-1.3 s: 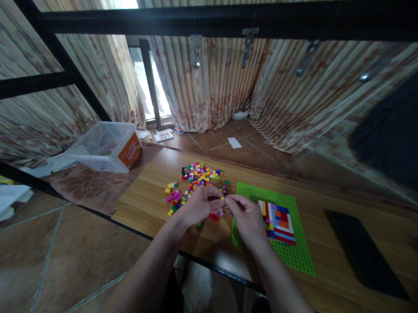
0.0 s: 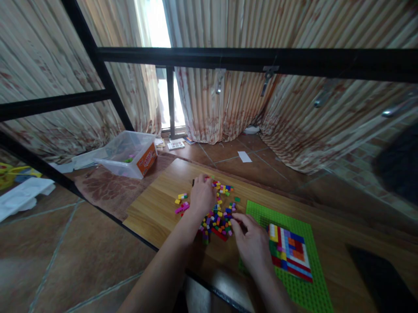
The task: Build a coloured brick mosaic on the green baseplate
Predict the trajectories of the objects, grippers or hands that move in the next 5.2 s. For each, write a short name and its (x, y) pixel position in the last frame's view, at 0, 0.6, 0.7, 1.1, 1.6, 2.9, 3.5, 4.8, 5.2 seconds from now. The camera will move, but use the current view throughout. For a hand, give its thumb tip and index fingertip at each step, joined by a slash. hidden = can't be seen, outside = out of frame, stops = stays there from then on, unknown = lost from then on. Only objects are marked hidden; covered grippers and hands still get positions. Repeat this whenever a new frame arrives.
small lilac brick: hidden hidden hidden hidden (234, 214) (233, 211) (237, 209) (280, 245) (279, 243)
left hand: (214, 187)/(214, 181) (210, 192)/(214, 191) (210, 193)/(214, 192) (228, 210)/(230, 211) (240, 219)/(239, 216) (238, 216)/(235, 208) (244, 215)/(241, 212) (278, 248)/(278, 248) (278, 247)/(278, 248)
right hand: (233, 220)/(229, 217) (236, 221)/(231, 219) (236, 220)/(230, 219) (238, 214)/(234, 208) (239, 213)/(237, 211) (239, 213)/(236, 211) (239, 219)/(234, 215) (301, 229)/(299, 224) (287, 236)/(291, 222)

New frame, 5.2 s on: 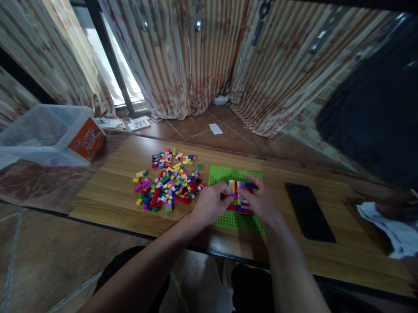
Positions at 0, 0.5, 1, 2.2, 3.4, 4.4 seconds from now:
left hand: (231, 199)/(231, 199) (231, 198)/(231, 200) (232, 199)/(232, 200) (195, 167)/(195, 160) (163, 157)/(166, 151) (170, 166)/(180, 165)
right hand: (239, 188)/(244, 176) (235, 191)/(242, 178) (236, 191)/(241, 179) (236, 187)/(241, 181) (232, 187)/(237, 184) (231, 188)/(236, 186)

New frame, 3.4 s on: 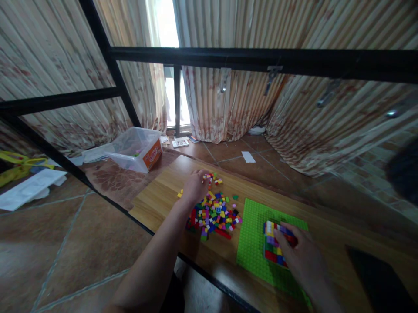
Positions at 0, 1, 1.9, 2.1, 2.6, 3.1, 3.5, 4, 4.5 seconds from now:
small yellow brick: hidden hidden hidden hidden hidden (260, 214) (268, 216) (267, 217) (304, 230)
left hand: (208, 179)/(210, 174) (212, 189)/(220, 189) (215, 205)/(219, 205) (214, 204)/(217, 206) (217, 202)/(218, 202) (260, 216)/(258, 207) (269, 216)/(265, 218) (266, 213)/(256, 221) (220, 208)/(218, 211)
right hand: (276, 229)/(279, 226) (274, 229)/(277, 227) (275, 229)/(276, 226) (275, 229)/(275, 225) (275, 228)/(275, 225) (261, 219)/(259, 211) (264, 218)/(262, 211) (267, 219)/(265, 213) (300, 231)/(301, 227)

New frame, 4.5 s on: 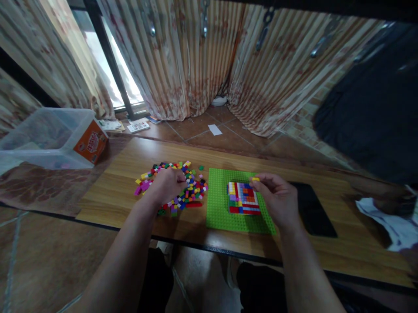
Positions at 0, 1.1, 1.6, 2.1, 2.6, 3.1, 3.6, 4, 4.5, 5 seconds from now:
small yellow brick: (255, 180) (235, 202) stops
left hand: (186, 184)/(184, 187) (229, 204)/(232, 208) (229, 203)/(231, 208) (234, 198)/(230, 209) (234, 199)/(230, 207) (234, 199)/(231, 207) (182, 164)/(180, 176) (186, 165)/(183, 178) (183, 164)/(182, 177) (182, 166)/(183, 176)
right hand: (252, 181)/(254, 178) (237, 202)/(234, 200) (239, 203)/(235, 199) (247, 195)/(248, 187) (240, 197)/(245, 186) (240, 198)/(245, 186) (199, 210)/(195, 205) (197, 207)/(194, 209) (194, 213)/(189, 212) (197, 194)/(193, 191)

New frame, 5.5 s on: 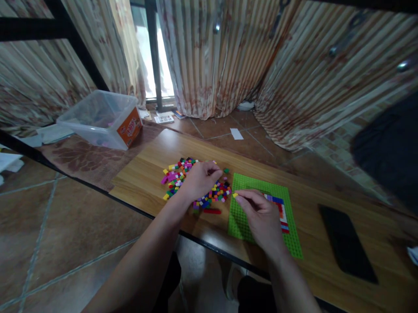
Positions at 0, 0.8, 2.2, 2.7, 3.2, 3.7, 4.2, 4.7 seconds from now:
small yellow brick: (235, 196) (258, 212) (264, 213) (264, 213) (264, 213) (264, 213) hidden hidden
left hand: (221, 173)/(222, 180) (252, 212)/(256, 221) (261, 210)/(255, 217) (225, 185)/(230, 187) (222, 184)/(223, 186) (225, 179)/(227, 183) (273, 213)/(263, 209) (275, 212)/(263, 213)
right hand: (238, 196)/(234, 194) (261, 213)/(258, 212) (273, 203)/(269, 198) (273, 199)/(269, 198) (273, 199)/(269, 198) (273, 199)/(268, 197) (267, 213)/(262, 203) (267, 217)/(261, 216)

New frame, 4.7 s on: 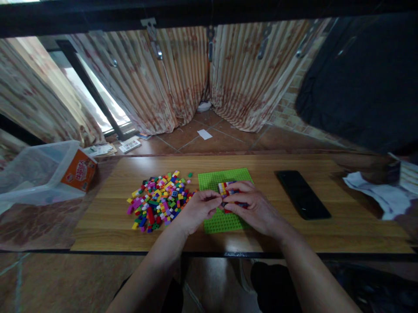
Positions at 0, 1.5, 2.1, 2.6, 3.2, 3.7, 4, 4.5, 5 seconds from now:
left hand: (227, 200)/(223, 203) (226, 204)/(225, 209) (226, 204)/(226, 209) (225, 206)/(226, 210) (178, 206)/(182, 203) (178, 205)/(183, 201) (179, 205)/(184, 204) (182, 203)/(188, 202) (185, 203)/(189, 204)
right hand: (226, 206)/(222, 207) (236, 199)/(233, 197) (232, 199)/(232, 197) (232, 198)/(231, 194) (233, 196)/(232, 191) stops

